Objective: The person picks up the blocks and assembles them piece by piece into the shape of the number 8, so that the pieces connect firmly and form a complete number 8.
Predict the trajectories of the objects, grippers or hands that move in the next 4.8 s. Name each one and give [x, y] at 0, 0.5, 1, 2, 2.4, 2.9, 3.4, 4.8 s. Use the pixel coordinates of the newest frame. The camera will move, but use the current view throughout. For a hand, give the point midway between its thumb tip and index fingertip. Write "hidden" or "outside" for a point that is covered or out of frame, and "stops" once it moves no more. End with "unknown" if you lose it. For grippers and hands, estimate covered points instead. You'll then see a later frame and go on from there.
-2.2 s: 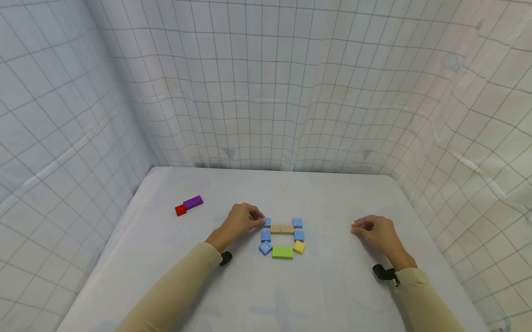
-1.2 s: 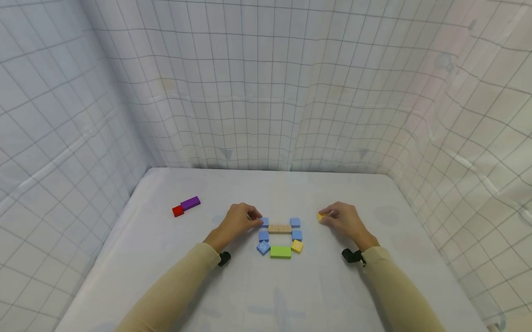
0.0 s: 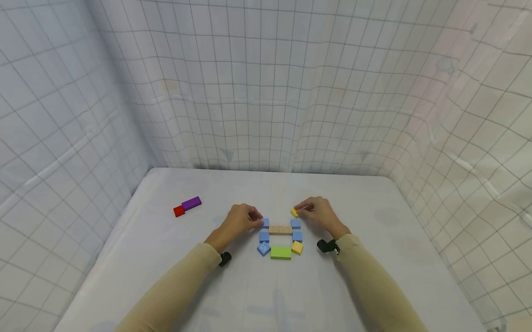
small red square block: [179, 211] [179, 211] [179, 211] [179, 211] [179, 211] [179, 211] [179, 211] [211, 220]
left hand: [254, 221] [254, 222] [254, 222] [254, 221] [253, 220] [222, 205] [175, 202] [204, 222]

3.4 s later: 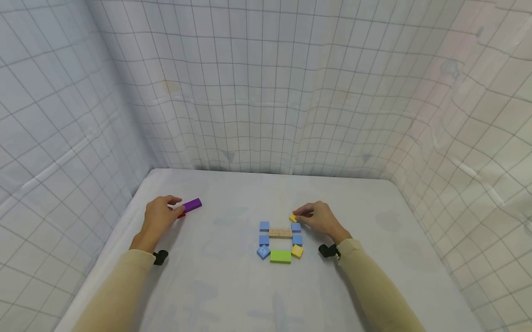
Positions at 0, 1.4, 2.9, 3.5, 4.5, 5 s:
small red square block: [180, 214] [211, 222] [258, 214] [262, 215] stops
left hand: [175, 204] [204, 223] [249, 212] [253, 213] stops

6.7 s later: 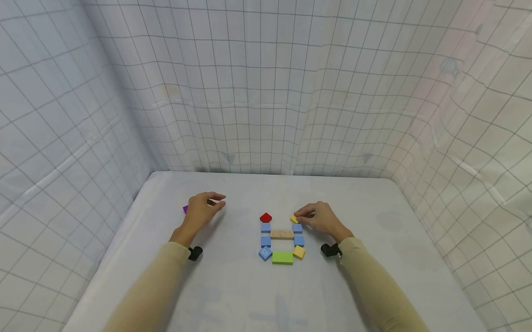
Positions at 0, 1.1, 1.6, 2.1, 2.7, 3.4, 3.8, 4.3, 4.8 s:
purple rectangular block: [187, 209] [194, 207] [196, 207] [202, 208] [210, 208] [227, 208] [239, 207] [254, 205] [267, 206]
left hand: [216, 200] [185, 207] [187, 207] [192, 208] [200, 208] [218, 206] [230, 205] [245, 204] [257, 204]

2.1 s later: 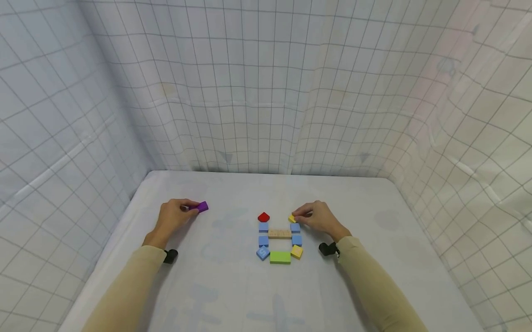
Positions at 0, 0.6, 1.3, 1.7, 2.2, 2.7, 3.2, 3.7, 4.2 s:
purple rectangular block: [199, 207] [207, 208] [225, 207] [237, 206] [251, 205] [265, 206] [274, 208] [279, 212] [279, 214]
left hand: [189, 208] [198, 207] [215, 206] [227, 205] [242, 203] [255, 204] [265, 206] [268, 209] [269, 211]

